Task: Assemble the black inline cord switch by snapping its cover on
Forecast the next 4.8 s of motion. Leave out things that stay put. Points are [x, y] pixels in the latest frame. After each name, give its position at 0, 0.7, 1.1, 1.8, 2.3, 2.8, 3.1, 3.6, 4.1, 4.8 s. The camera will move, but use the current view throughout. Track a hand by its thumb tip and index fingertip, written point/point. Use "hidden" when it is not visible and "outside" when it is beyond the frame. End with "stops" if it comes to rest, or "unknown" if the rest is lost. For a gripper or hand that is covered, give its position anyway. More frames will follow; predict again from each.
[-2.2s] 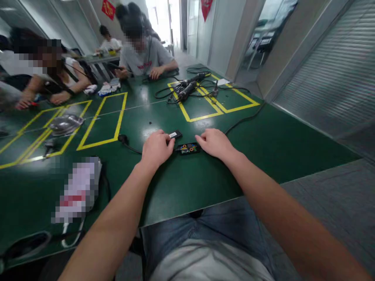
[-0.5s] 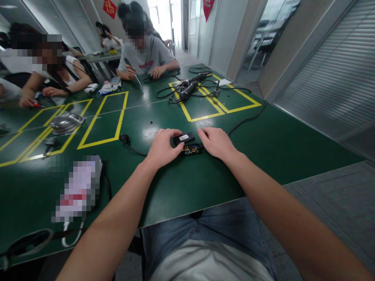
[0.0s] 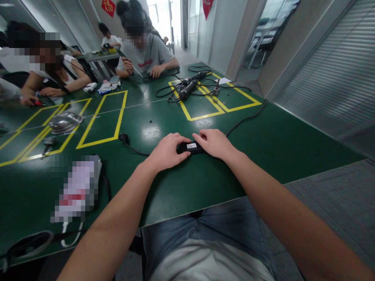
black switch cover with white label: [190, 146] [188, 147] [189, 146] [181, 136] [178, 135] [178, 135] [178, 135] [178, 135] [190, 146] [190, 146]
left hand: [187, 153]/[190, 144] [186, 154]/[189, 145] [187, 154]/[190, 144] [177, 142]/[176, 138] [178, 143]/[173, 152] [178, 140]/[173, 148] [178, 142]/[173, 150] [175, 142]/[171, 125] [185, 154]/[191, 145] [187, 153]/[193, 144]
right hand: [193, 135]/[199, 144] [195, 132]/[198, 143] [191, 136]/[198, 145] [198, 131]/[201, 142] [194, 136]/[202, 147] [194, 135]/[203, 147] [193, 137]/[203, 148] [198, 128]/[203, 140] [193, 134]/[200, 142] [192, 137]/[198, 144]

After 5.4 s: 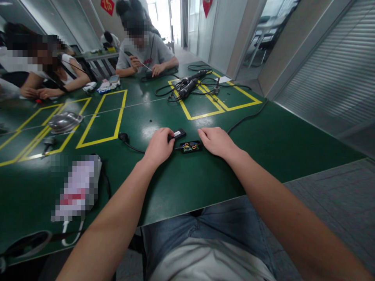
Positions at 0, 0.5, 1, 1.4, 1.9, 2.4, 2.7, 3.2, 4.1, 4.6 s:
black switch cover with white label: [178, 133] [178, 133] [178, 133] [178, 133] [178, 133] [179, 134] [183, 135] [189, 145] [181, 136] [180, 136]
left hand: [171, 140]/[174, 138] [179, 141]/[175, 149] [180, 141]/[174, 150] [180, 141]/[175, 150] [180, 142]/[175, 151] [180, 141]/[176, 135] [176, 141]/[177, 127] [188, 153]/[191, 145] [177, 141]/[175, 139] [180, 143]/[172, 151]

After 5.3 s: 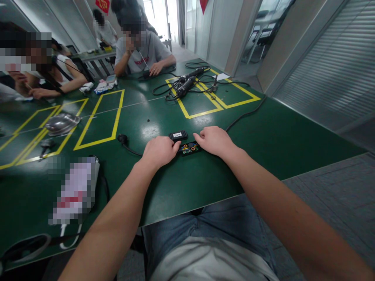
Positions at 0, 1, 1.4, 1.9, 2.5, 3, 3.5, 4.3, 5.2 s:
black switch cover with white label: [178, 136] [188, 145] [189, 145] [180, 134] [177, 136] [177, 136] [178, 135] [188, 145] [176, 135]
left hand: [179, 143]/[170, 153] [187, 153]/[189, 142] [187, 154]/[190, 144] [176, 140]/[175, 132] [178, 144]/[171, 155] [177, 142]/[170, 152] [176, 143]/[170, 149] [188, 153]/[190, 144] [172, 140]/[170, 140]
right hand: [193, 135]/[200, 145] [190, 134]/[200, 143] [189, 135]/[199, 144] [195, 127]/[197, 141] [192, 135]/[202, 147] [193, 135]/[203, 145] [192, 135]/[202, 145] [189, 133]/[199, 143] [195, 128]/[201, 141]

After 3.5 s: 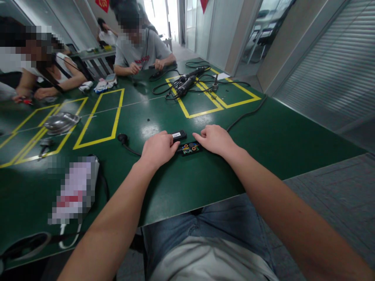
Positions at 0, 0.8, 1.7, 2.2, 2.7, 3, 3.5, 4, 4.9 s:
black switch cover with white label: [178, 135] [189, 145] [176, 134] [176, 134] [176, 134] [176, 134] [176, 134] [176, 134] [191, 147]
left hand: [176, 143]/[170, 148] [188, 153]/[190, 144] [172, 139]/[171, 140] [179, 142]/[172, 151] [179, 142]/[171, 152] [179, 142]/[172, 152] [180, 143]/[172, 151] [180, 143]/[172, 151] [190, 153]/[193, 144]
right hand: [193, 134]/[203, 145] [189, 133]/[199, 142] [195, 128]/[201, 141] [193, 130]/[201, 142] [194, 130]/[202, 142] [194, 130]/[201, 142] [193, 132]/[201, 143] [193, 133]/[202, 144] [198, 129]/[200, 143]

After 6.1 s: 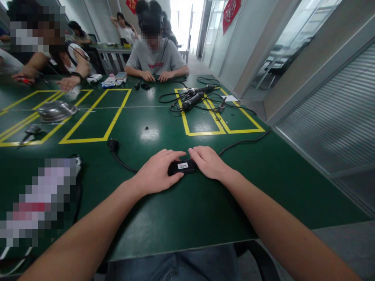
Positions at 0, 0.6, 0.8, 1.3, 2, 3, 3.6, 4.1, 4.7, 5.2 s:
black switch cover with white label: [182, 166] [168, 150] [166, 150] [166, 150] [166, 150] [185, 169] [187, 168] [185, 163] [175, 152] [170, 150]
left hand: [180, 174]/[186, 156] [167, 151]/[163, 157] [170, 160]/[165, 170] [171, 157]/[164, 168] [174, 161]/[165, 170] [182, 175]/[190, 166] [183, 174]/[190, 165] [181, 169]/[188, 160] [173, 157]/[174, 145] [170, 159]/[165, 163]
right hand: [186, 149]/[191, 164] [190, 154]/[200, 168] [189, 157]/[198, 169] [189, 153]/[201, 167] [186, 159]/[199, 170] [191, 150]/[195, 161] [188, 156]/[194, 164] [188, 154]/[192, 161] [192, 152]/[194, 160] [190, 155]/[199, 166]

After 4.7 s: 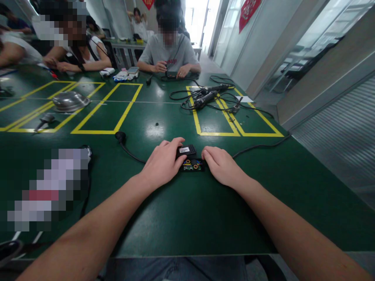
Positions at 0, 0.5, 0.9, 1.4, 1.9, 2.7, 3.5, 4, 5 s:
black switch cover with white label: [185, 151] [180, 148] [180, 148] [180, 148] [180, 148] [180, 147] [190, 162] [191, 163] hidden
black inline switch body with circuit board and cord: [192, 165] [192, 166] [193, 165] [192, 164] [192, 164] [191, 164] [191, 168] [191, 168] [205, 166]
left hand: [182, 156]/[184, 143] [179, 157]/[173, 161] [179, 154]/[172, 161] [178, 154]/[172, 161] [179, 155]/[174, 159] [179, 153]/[175, 146] [185, 168]/[193, 158] [194, 172]/[195, 152] [203, 176]/[202, 165]
right hand: [203, 152]/[204, 161] [200, 155]/[208, 167] [204, 150]/[214, 164] [201, 152]/[212, 166] [201, 152]/[211, 167] [199, 153]/[209, 163] [197, 153]/[200, 159] [198, 154]/[196, 153] [204, 171]/[198, 153]

